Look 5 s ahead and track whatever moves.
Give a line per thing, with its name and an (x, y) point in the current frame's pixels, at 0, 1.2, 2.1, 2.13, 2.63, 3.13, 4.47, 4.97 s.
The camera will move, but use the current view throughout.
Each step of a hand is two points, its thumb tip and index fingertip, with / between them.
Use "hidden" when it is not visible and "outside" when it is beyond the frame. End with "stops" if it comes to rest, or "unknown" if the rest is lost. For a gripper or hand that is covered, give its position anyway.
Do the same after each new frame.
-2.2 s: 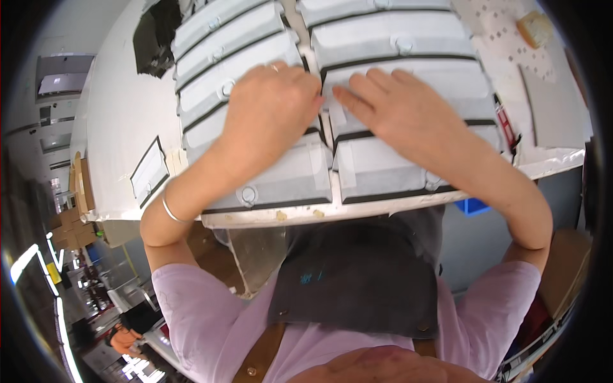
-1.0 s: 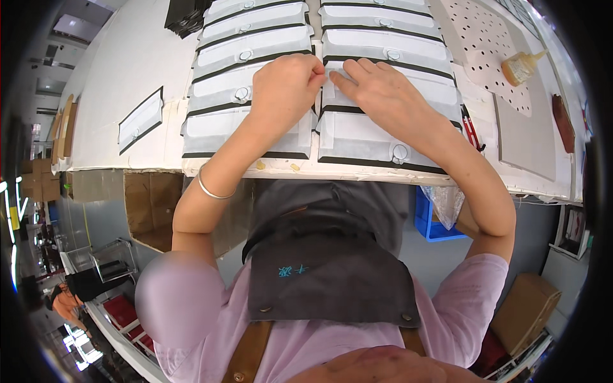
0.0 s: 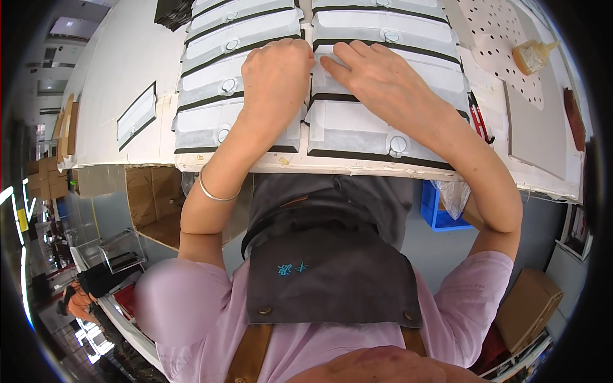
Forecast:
left hand: (307, 59)/(304, 57) (294, 49)/(288, 52) (308, 57)/(302, 56) (309, 58)/(302, 56) (302, 54)/(300, 55) (310, 53)/(309, 47) outside unknown
right hand: (351, 77)/(346, 70) (353, 77)/(347, 70) (355, 79)/(348, 70) (355, 79)/(348, 70) (354, 78)/(348, 70) (363, 76)/(336, 62) (371, 58)/(354, 48) (251, 130)/(230, 112)

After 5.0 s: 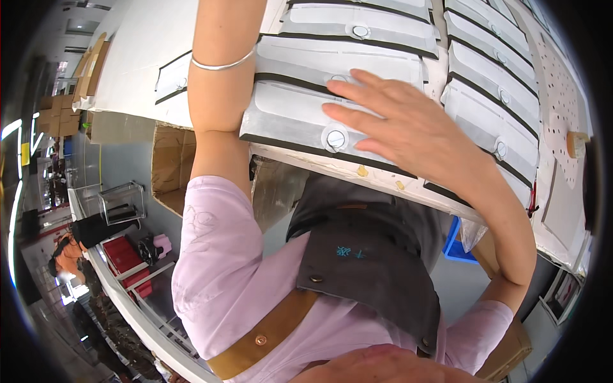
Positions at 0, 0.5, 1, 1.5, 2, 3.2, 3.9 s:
red-handled thread snips: (533, 198) (533, 198) (533, 198) (533, 198) (533, 198) (488, 87) (472, 84)
right hand: (367, 138)/(349, 109) (360, 138)/(341, 105) (456, 89)/(454, 79) (451, 96)/(451, 85) (448, 90)/(448, 81) (476, 93)/(482, 87) (461, 94)/(467, 85)

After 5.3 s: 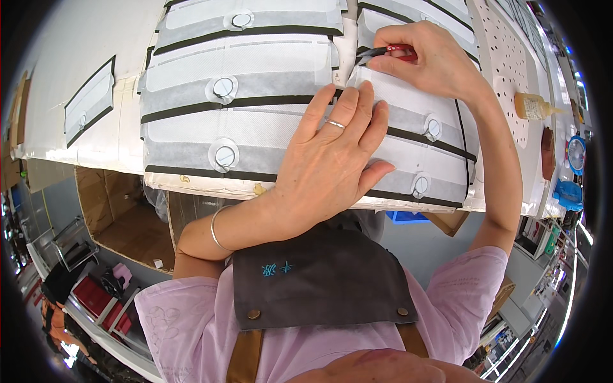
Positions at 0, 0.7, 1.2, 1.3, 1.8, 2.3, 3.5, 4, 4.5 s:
red-handled thread snips: (388, 52) (391, 48) (402, 61) (397, 72) (390, 69) (389, 66) (391, 66) (391, 69) (387, 66)
right hand: (376, 63)/(391, 55) (377, 68)/(394, 64) (386, 74)/(404, 71) (381, 80)/(399, 76) (375, 78)/(393, 78) (371, 77)/(391, 76) (370, 74)/(397, 80) stops

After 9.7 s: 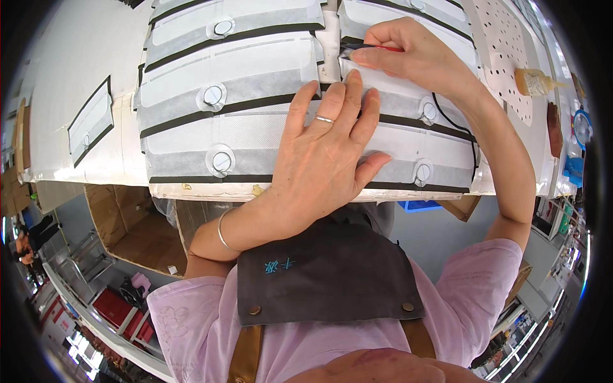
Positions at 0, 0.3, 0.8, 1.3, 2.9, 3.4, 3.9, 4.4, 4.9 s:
red-handled thread snips: (375, 48) (376, 48) (387, 46) (372, 43) (381, 98) (381, 100) (393, 51) (367, 65) (364, 66)
left hand: (380, 154)/(372, 99) (379, 153)/(372, 96) (385, 161)/(375, 101) (302, 62)/(299, 52) (334, 61)/(332, 55) (326, 44)/(322, 37) (333, 108)/(336, 69) (333, 157)/(344, 79) (327, 170)/(343, 78)
right hand: (353, 57)/(393, 65) (356, 55)/(393, 63) (365, 53)/(378, 49) (355, 61)/(363, 56) (389, 81)/(350, 65) (385, 82)/(352, 68) (374, 65)/(380, 54) (362, 75)/(374, 70) (359, 76)/(368, 71)

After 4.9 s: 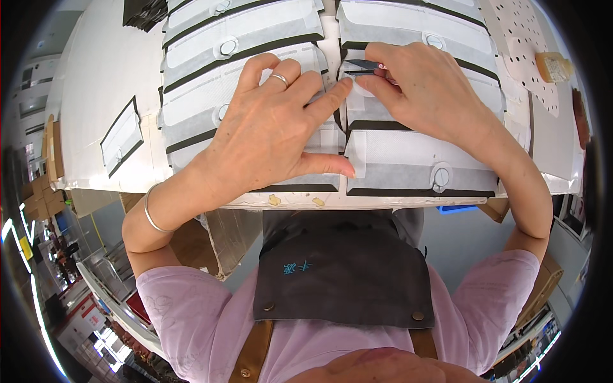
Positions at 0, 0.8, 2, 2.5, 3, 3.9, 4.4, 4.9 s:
red-handled thread snips: (374, 68) (378, 68) (378, 71) (378, 65) (428, 139) (544, 152) (563, 149) (565, 153)
left hand: (343, 178)/(351, 84) (339, 180)/(343, 84) (341, 180)/(355, 85) (342, 177)/(344, 87) (307, 95)/(314, 63) (280, 57)/(276, 4) (425, 345)/(453, 347) (415, 308)/(464, 320)
right hand: (369, 80)/(380, 72) (371, 78)/(384, 71) (376, 80)/(383, 72) (365, 75)/(378, 65) (423, 114)/(410, 91) (515, 103)/(504, 69) (555, 141)/(564, 130) (504, 96)/(508, 84)

